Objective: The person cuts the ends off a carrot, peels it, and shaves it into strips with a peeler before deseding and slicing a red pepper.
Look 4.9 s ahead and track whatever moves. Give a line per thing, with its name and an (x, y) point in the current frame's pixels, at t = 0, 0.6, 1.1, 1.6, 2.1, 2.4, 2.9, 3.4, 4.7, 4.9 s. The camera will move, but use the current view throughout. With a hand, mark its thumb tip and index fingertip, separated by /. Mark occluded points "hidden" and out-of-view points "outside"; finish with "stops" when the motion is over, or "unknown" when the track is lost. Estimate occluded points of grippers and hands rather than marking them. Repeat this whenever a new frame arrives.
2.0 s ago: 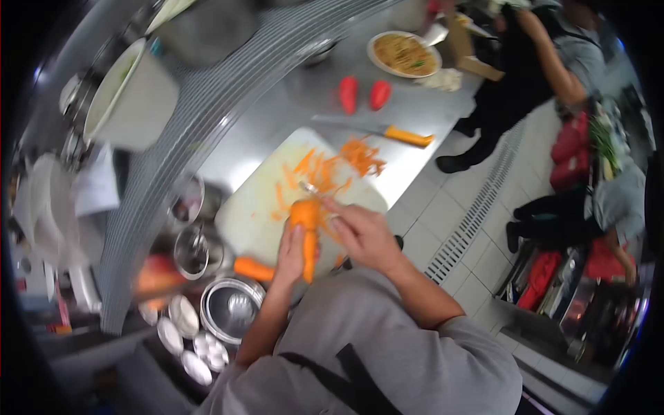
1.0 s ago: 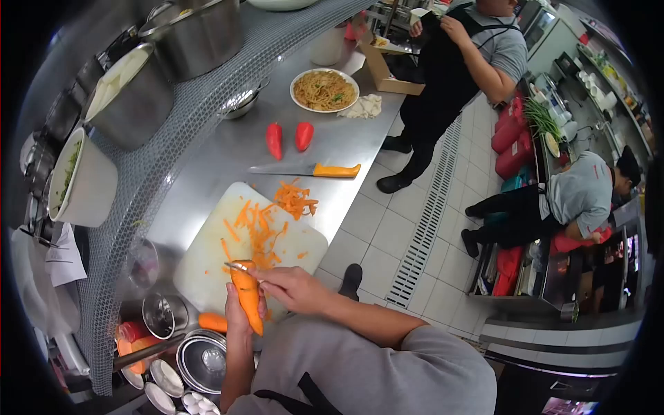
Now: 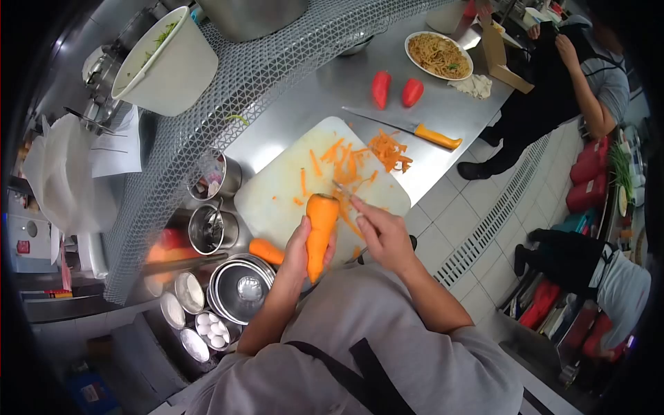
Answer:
large carrot: (321, 230) (316, 234) (321, 225) (317, 237) (315, 237) (315, 239) (316, 243) (323, 243) (289, 200) (289, 200)
white-handled peeler: (348, 194) (337, 198) (348, 192) (352, 193) (334, 213) (335, 213) (345, 200) (368, 205) (430, 115) (440, 114)
left hand: (301, 212)/(333, 220) (293, 213)/(332, 229) (302, 208)/(328, 213) (300, 218)/(327, 230) (296, 219)/(325, 226) (299, 221)/(327, 229) (298, 221)/(327, 238) (304, 224)/(332, 223) (349, 217)/(324, 221) (370, 164)/(347, 162)
right hand: (362, 221)/(354, 201) (357, 226)/(346, 203) (358, 213)/(353, 191) (358, 209)/(351, 189) (348, 230)/(340, 213) (348, 235)/(339, 214) (361, 215)/(351, 199) (375, 216)/(371, 200) (436, 120)/(430, 107) (427, 133)/(421, 121)

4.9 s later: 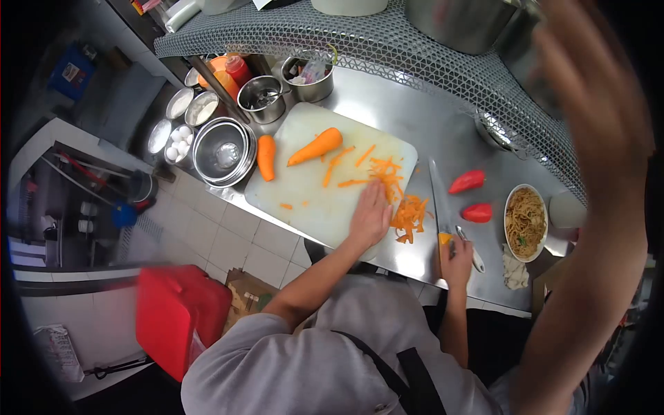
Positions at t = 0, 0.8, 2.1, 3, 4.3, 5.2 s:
large carrot: (317, 146) (324, 138) (293, 130) stops
yellow-handled knife: (443, 222) (311, 267) (394, 256) (411, 237) (386, 208) (325, 184)
pile of carrot peels: (399, 199) (391, 207) (407, 212) (406, 211) (416, 211) (402, 237)
left hand: (390, 205)/(381, 184) (325, 146)/(332, 120) (348, 154)/(350, 133) (363, 232)/(377, 210) (339, 183)/(344, 165) (380, 261)/(384, 247)
right hand: (446, 245)/(454, 234) (323, 286)/(327, 283) (394, 263)/(397, 260) (405, 241)/(403, 239) (380, 236)/(389, 216) (400, 233)/(403, 212)

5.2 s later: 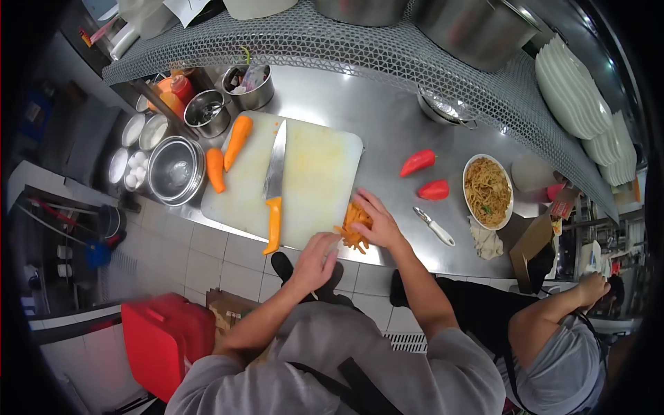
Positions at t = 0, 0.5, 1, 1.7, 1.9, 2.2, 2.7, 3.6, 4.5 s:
yellow-handled knife: (274, 187) (274, 187) (274, 187) (274, 187) (274, 187) (274, 187) (312, 222) (383, 294) (347, 246)
pile of carrot peels: (356, 225) (358, 245) (301, 185) (225, 101) (229, 96) (234, 91) (242, 83) stops
left hand: (336, 252)/(338, 237) (343, 261)/(357, 268) (342, 267)/(362, 268) (228, 93)/(240, 86) (220, 57)/(229, 51) (223, 67)/(229, 64) (288, 121)/(293, 116) (357, 211)/(356, 209) (240, 155)/(231, 134)
right hand: (355, 221)/(355, 200) (350, 243)/(348, 233) (339, 287)/(335, 276) (218, 100)/(221, 90) (239, 67)/(246, 62) (288, 150)/(294, 154) (305, 245)/(315, 242) (371, 319)/(376, 311) (336, 268)/(342, 258)

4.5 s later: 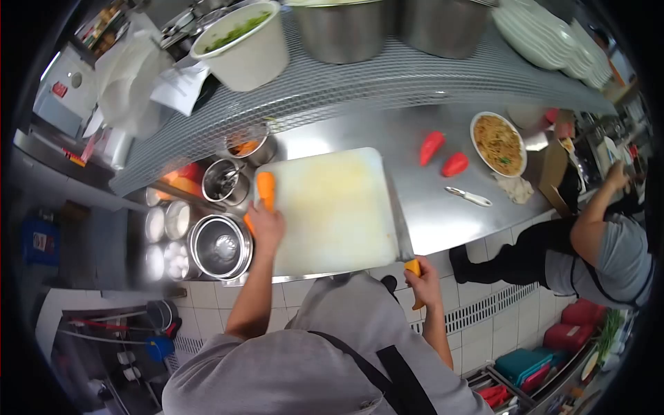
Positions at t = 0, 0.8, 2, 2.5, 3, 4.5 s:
large carrot: (267, 193) (302, 183) (374, 126) (405, 132) (396, 138) (396, 138)
small carrot: (250, 224) (250, 224) (376, 148) (394, 120) stops
yellow-handled knife: (406, 247) (429, 231) (485, 247) (481, 261) (516, 282) (405, 279)
crumpled off-white cloth: (516, 189) (516, 189) (516, 189) (516, 189) (525, 189) (339, 269)
left hand: (275, 209)/(259, 194) (312, 183)/(292, 167) (374, 161)/(360, 153) (410, 138)/(399, 123) (522, 185)/(520, 182) (317, 263)/(324, 251)
right hand: (405, 269)/(407, 259) (435, 250)/(435, 239) (486, 268)/(488, 257) (478, 277)/(482, 269) (506, 294)/(513, 288) (405, 311)/(408, 295)

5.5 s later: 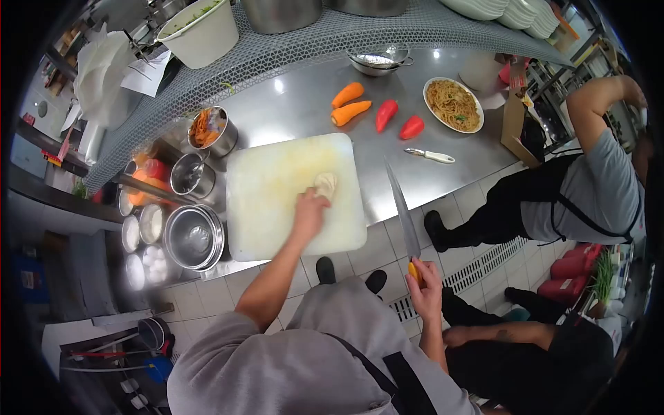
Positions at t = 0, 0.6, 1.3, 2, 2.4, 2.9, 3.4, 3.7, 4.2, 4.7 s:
yellow-handled knife: (410, 241) (437, 238) (385, 182) (441, 196) (421, 172) (333, 193) (337, 207) (326, 201) (319, 198) (323, 217)
crumpled off-white cloth: (325, 187) (302, 119) (284, 113) stops
long red pepper: (386, 114) (386, 114) (386, 114) (392, 109) (344, 146) (297, 193) (301, 191) (294, 186) (293, 188) (286, 212)
left hand: (331, 213)/(338, 210) (310, 119)/(305, 111) unknown
right hand: (408, 275)/(413, 258) (428, 271)/(434, 257) (396, 205)/(392, 191) (431, 215)/(436, 209) (429, 183)/(430, 181) (354, 205)/(355, 200) (356, 223)/(357, 215) (344, 213)/(343, 207) (331, 210)/(331, 203) (351, 240)/(333, 209)

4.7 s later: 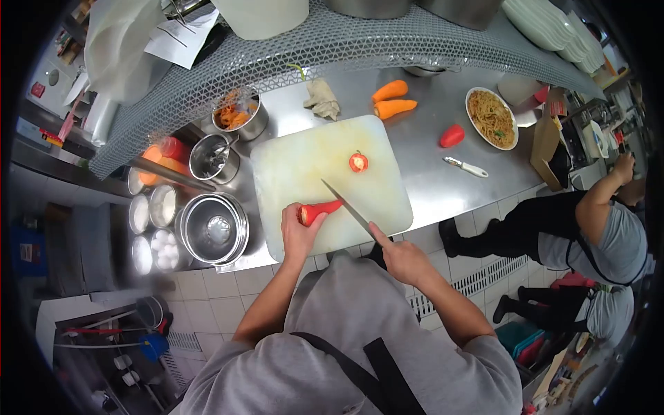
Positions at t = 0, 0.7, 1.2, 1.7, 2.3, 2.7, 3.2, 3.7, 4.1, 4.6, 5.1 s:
yellow-handled knife: (363, 223) (364, 221) (375, 232) (380, 239) (392, 227) (394, 177) (361, 181) stops
long red pepper: (319, 211) (289, 190) stops
red pepper top with stem: (358, 162) (358, 162) (358, 162) (358, 162) (358, 162) (358, 155) (345, 187) (264, 209) (241, 211) (215, 213) (206, 218)
small red pepper tip: hidden (338, 201) (351, 202) (347, 199) (357, 164) (362, 143) (315, 162) stops
left hand: (323, 213)/(303, 205) (294, 192)/(277, 185) (348, 205)/(351, 202) (348, 202)/(349, 198) (341, 191)/(338, 185) (352, 160)/(348, 149) (337, 194)/(335, 192) (275, 212)/(279, 207) (253, 212)/(261, 205) (246, 212)/(245, 204) (233, 215)/(229, 205)
right hand: (389, 250)/(375, 216) (378, 242)/(371, 210) (388, 257)/(384, 226) (393, 268)/(388, 235) (401, 244)/(400, 213) (404, 201)/(402, 177) (346, 186)/(351, 186) (279, 200)/(288, 205) (267, 194)/(271, 198) (245, 211)/(247, 202) (266, 122)/(267, 113)

